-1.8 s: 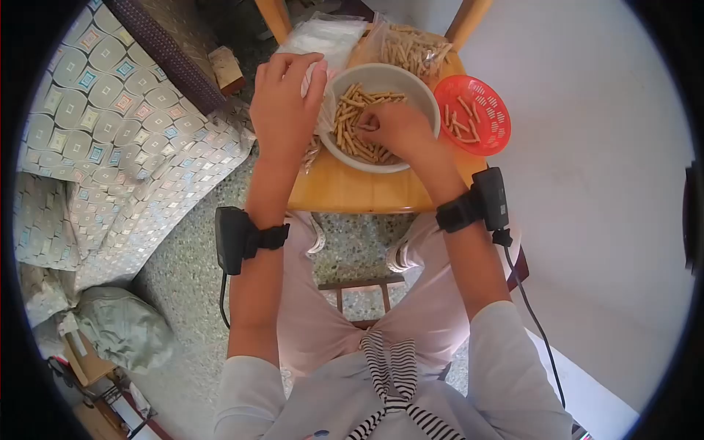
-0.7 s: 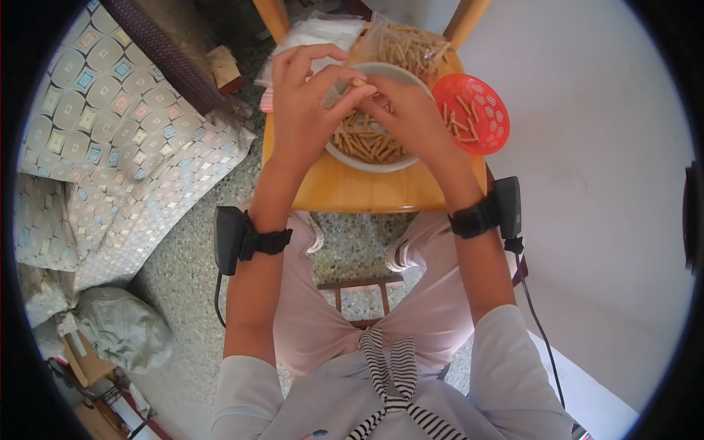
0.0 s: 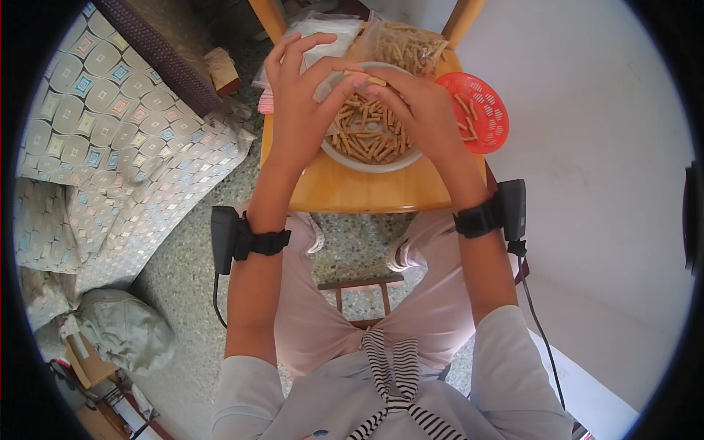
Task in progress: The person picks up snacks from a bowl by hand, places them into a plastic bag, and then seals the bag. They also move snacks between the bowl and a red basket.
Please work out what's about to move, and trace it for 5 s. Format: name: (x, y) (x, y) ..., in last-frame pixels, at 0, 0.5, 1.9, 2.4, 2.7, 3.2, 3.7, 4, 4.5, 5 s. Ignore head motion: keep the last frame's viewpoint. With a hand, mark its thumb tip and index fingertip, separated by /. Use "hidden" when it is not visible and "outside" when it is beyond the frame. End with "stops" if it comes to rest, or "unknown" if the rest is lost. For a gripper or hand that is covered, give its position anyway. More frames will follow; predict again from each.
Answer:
clear zip bag partly filled with snack sticks: hidden hidden (327, 95) (326, 97) (319, 100) (320, 122) (306, 121) (310, 122) (306, 119) (320, 127)
tan snack stick: (366, 78) (369, 81) (362, 76) (360, 76) (359, 78) (371, 70) (345, 83) (335, 86) hidden hidden
left hand: (357, 83)/(351, 73) (368, 91)/(365, 79) (359, 89)/(354, 77) (355, 90)/(354, 75) (357, 90)/(354, 77) (349, 82)/(346, 73) (303, 74)/(286, 75) (310, 79)/(291, 73) (297, 71)/(287, 76) (338, 82)/(334, 76)
right hand: (364, 94)/(366, 78) (368, 90)/(369, 75) (371, 81)/(376, 67) (371, 84)/(377, 69) (374, 87)/(379, 73) (369, 86)/(373, 74) (359, 90)/(357, 82) (347, 95)/(343, 86) (349, 86)/(347, 72) (366, 141)/(361, 128)

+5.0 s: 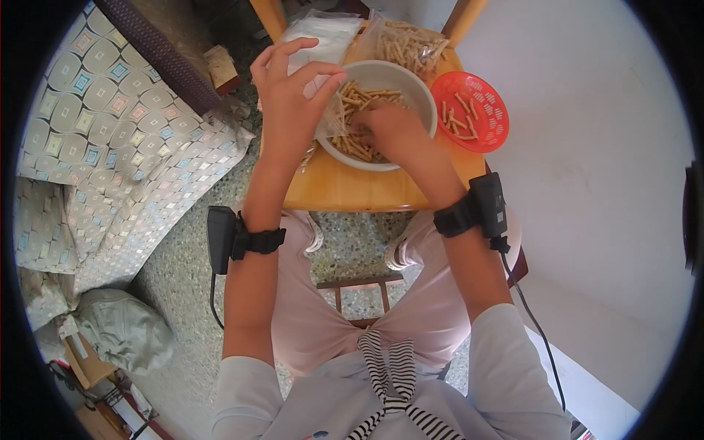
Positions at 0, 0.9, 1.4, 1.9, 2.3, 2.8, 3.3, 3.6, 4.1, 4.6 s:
clear zip bag partly filled with snack sticks: (321, 126) hidden hidden (323, 131) (321, 129) (322, 131) (308, 138) (306, 130) stops
tan snack stick: hidden (359, 74) (367, 87) (360, 78) (356, 72) (349, 73) (328, 96) hidden hidden hidden
left hand: (340, 81)/(335, 75) (356, 87)/(350, 79) (360, 96)/(362, 83) (350, 89)/(351, 76) (346, 85)/(343, 75) (349, 84)/(344, 72) (325, 101)/(308, 45) (307, 88)/(296, 47) (305, 72)/(306, 48) (349, 107)/(351, 89)
right hand: (367, 140)/(361, 127) (363, 88)/(371, 66) (365, 94)/(365, 74) (366, 86)/(364, 69) (370, 80)/(374, 63) (357, 88)/(355, 76) (341, 98)/(343, 88) (325, 110)/(324, 100) (374, 146)/(361, 136) (361, 128)/(366, 122)

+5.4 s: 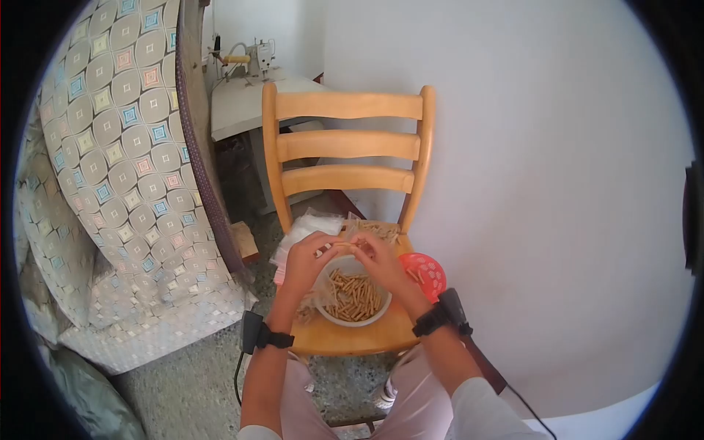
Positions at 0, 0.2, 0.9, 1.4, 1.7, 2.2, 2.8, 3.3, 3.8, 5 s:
tan snack stick: (343, 243) (345, 250) (354, 260) (348, 250) (344, 247) (341, 245) hidden hidden hidden hidden
left hand: (339, 250)/(340, 242) (346, 256)/(345, 247) (350, 268)/(349, 260) (345, 257)/(346, 247) (337, 254)/(336, 248) (338, 249)/(335, 243) (315, 261)/(302, 234) (299, 249)/(296, 236) (310, 246)/(314, 243) (322, 246)/(324, 244)
right hand: (350, 251)/(351, 241) (346, 259)/(348, 249) (359, 261)/(361, 254) (351, 251)/(352, 243) (351, 251)/(354, 243) (341, 254)/(340, 245) (331, 272)/(332, 268) (339, 255)/(333, 249) (347, 296)/(346, 276) (351, 279)/(349, 269)

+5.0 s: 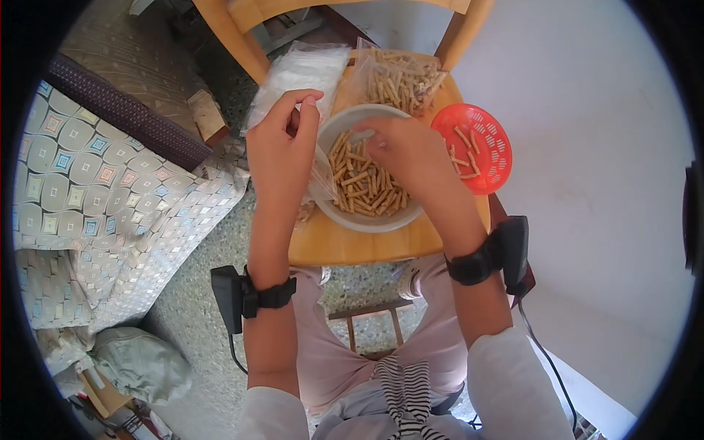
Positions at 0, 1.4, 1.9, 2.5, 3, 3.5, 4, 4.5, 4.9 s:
clear zip bag partly filled with snack sticks: (318, 181) (323, 184) (326, 189) (314, 181) (307, 174) (303, 172) (307, 180) (306, 174) (308, 173)
tan snack stick: (361, 135) (358, 98) (337, 116) (346, 99) (333, 117) hidden hidden hidden hidden
left hand: (311, 103)/(316, 97) (341, 113)/(340, 96) (347, 122)/(347, 102) (338, 111)/(326, 97) (289, 85)/(307, 80) (272, 85)/(292, 79) (284, 82)/(293, 69) (276, 84)/(288, 71) (278, 83)/(266, 63)
right hand: (370, 150)/(365, 132) (373, 105)/(369, 88) (348, 125)/(349, 110) (376, 107)/(378, 97) (359, 122)/(362, 113) (340, 138)/(340, 127) (322, 164)/(319, 154) (364, 138)/(353, 121) (372, 171)/(361, 158)

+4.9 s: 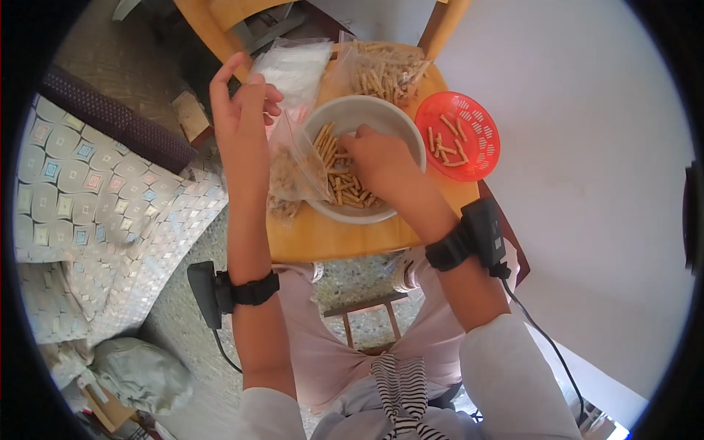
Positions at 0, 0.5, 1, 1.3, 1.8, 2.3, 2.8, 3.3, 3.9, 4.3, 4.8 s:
clear zip bag partly filled with snack sticks: (293, 167) (296, 173) (310, 180) (304, 169) (308, 169) (308, 181) (294, 182) (278, 178) (317, 185) (332, 167) (323, 176)
tan snack stick: hidden (351, 121) (335, 103) (334, 102) (313, 108) (347, 119) hidden hidden hidden hidden hidden
left hand: (259, 77)/(248, 59) (302, 101)/(298, 75) (333, 116)/(331, 104) (312, 111)/(313, 95) (319, 122)/(316, 104) (323, 127)/(321, 109) (283, 131)/(259, 86) (261, 140)/(253, 99) (344, 150)/(340, 125) (349, 153)/(340, 138) (348, 151)/(341, 140)
right hand: (359, 164)/(347, 151) (350, 129)/(348, 120) (339, 116)/(344, 99) (360, 105)/(359, 97) (336, 116)/(332, 106) (371, 125)/(368, 110) (312, 163)/(309, 154) (371, 164)/(356, 137) (361, 161)/(355, 148) (368, 143)/(357, 130) (348, 140)/(346, 128)

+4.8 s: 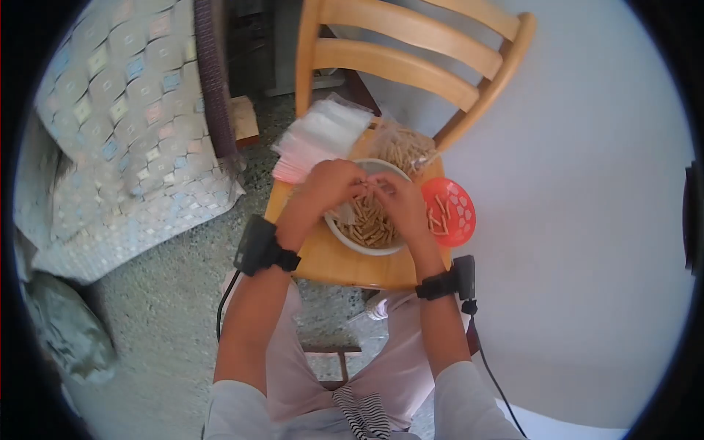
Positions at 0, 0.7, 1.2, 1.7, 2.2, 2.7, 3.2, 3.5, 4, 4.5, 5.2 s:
clear zip bag partly filled with snack sticks: (339, 211) (346, 199) (343, 210) (330, 209) (321, 201) (319, 195) (319, 198) (318, 199) (330, 205) stops
left hand: (365, 198)/(361, 189) (387, 165)/(385, 159) (379, 184)/(382, 167) (359, 194)/(345, 151) (339, 174)/(349, 140) (336, 154)/(339, 123) (342, 158)/(345, 134) (341, 158)/(345, 135) (366, 183)/(365, 171) (369, 173)/(366, 163) (367, 175)/(364, 165)
right hand: (370, 189)/(371, 180) (374, 177)/(375, 171) (383, 175)/(386, 167) (377, 175)/(378, 170) (352, 185)/(353, 179) (370, 189)/(367, 171) (361, 217)/(359, 192) (362, 214)/(360, 201) (378, 185)/(377, 173) (386, 181)/(384, 166) (380, 172)/(381, 174)

